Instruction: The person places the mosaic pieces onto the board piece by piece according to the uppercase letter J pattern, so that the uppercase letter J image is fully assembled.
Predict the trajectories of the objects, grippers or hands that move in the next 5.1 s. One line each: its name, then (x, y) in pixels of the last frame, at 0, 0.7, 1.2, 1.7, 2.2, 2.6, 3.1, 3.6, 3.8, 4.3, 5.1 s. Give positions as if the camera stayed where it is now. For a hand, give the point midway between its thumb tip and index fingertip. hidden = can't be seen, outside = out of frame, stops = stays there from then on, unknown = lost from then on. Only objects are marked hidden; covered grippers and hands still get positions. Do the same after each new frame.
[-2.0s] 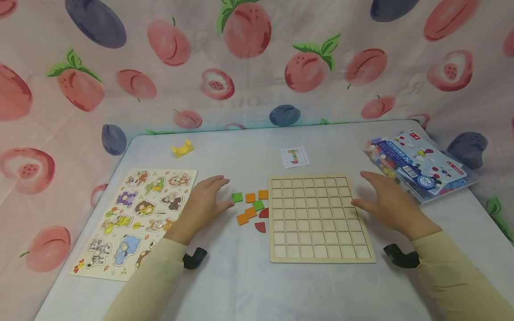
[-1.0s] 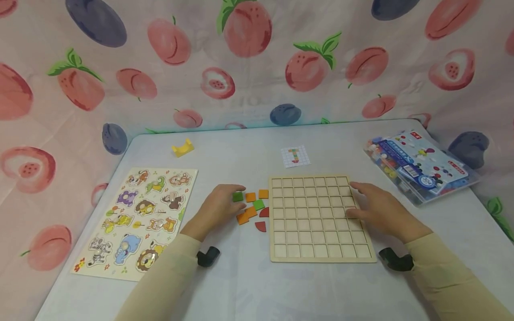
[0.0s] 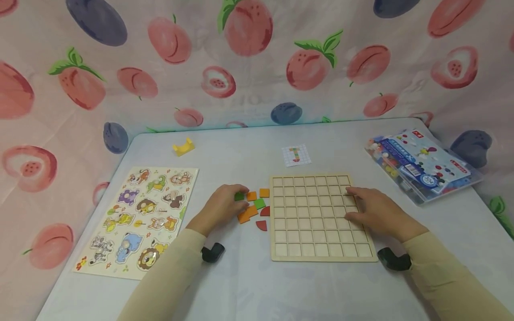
orange square mosaic tile: (251, 195) (252, 195) (252, 196) (252, 196) (252, 193) (264, 191) (278, 191) (282, 191) (283, 191) (291, 191) (296, 191)
left hand: (251, 198) (254, 198) (252, 197) (252, 197) (253, 193) (264, 191) (278, 190) (281, 189) (282, 189) (290, 189) (296, 189)

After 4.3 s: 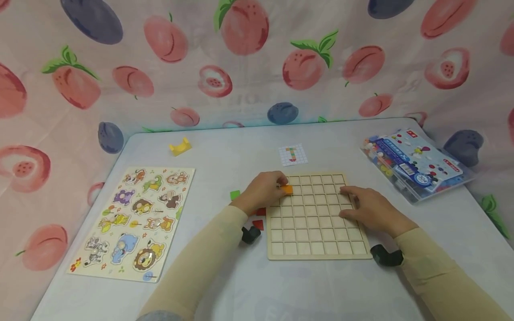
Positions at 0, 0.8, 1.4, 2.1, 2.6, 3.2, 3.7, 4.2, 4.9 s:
left hand: (287, 188) (292, 188) (293, 187) (294, 188) (294, 188) (294, 187) (290, 185) (277, 184) (256, 189)

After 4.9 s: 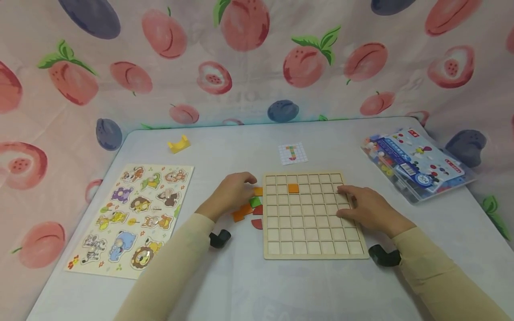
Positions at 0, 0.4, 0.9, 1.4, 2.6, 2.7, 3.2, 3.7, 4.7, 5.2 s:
green square mosaic tile: (235, 193) (235, 193) (235, 193) (235, 193) (234, 193) (234, 193) (235, 191) (242, 190) (265, 190) (277, 189)
left hand: (256, 188) (248, 190) (239, 191) (235, 192) (234, 193) (234, 193) (236, 191) (241, 189) (264, 189) (276, 188)

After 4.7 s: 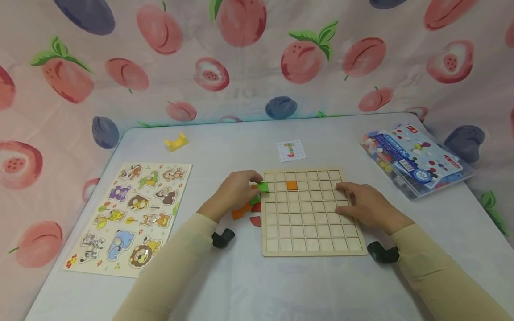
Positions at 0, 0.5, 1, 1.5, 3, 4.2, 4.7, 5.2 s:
green square mosaic tile: (263, 187) (275, 187) (281, 186) (286, 187) (300, 185) stops
left hand: (263, 187) (274, 185) (279, 184) (285, 184) (299, 183) (302, 183) stops

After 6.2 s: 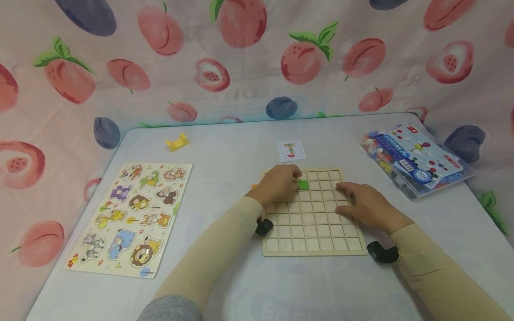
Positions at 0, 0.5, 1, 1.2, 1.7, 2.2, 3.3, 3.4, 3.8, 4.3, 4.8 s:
left hand: (299, 180) (287, 180) (276, 181) (272, 180) (265, 181) (259, 183) (256, 187) (255, 186) (254, 187) (253, 188) (256, 184)

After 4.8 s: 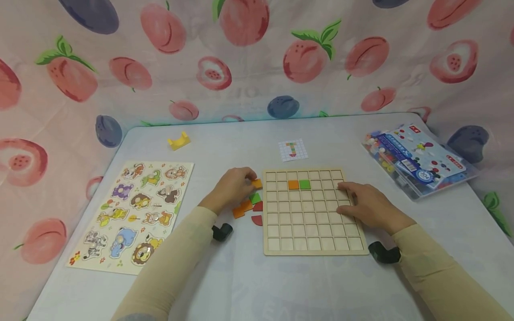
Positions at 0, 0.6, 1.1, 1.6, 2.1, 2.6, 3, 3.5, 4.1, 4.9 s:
orange square mosaic tile: (257, 184) (270, 183) (283, 183) (293, 184) (302, 186) (308, 186) (308, 187) (310, 187) (313, 186) (315, 184)
left hand: (257, 184) (270, 183) (283, 183) (293, 183) (302, 185) (308, 186) (310, 186) (310, 184) (312, 183) (315, 181)

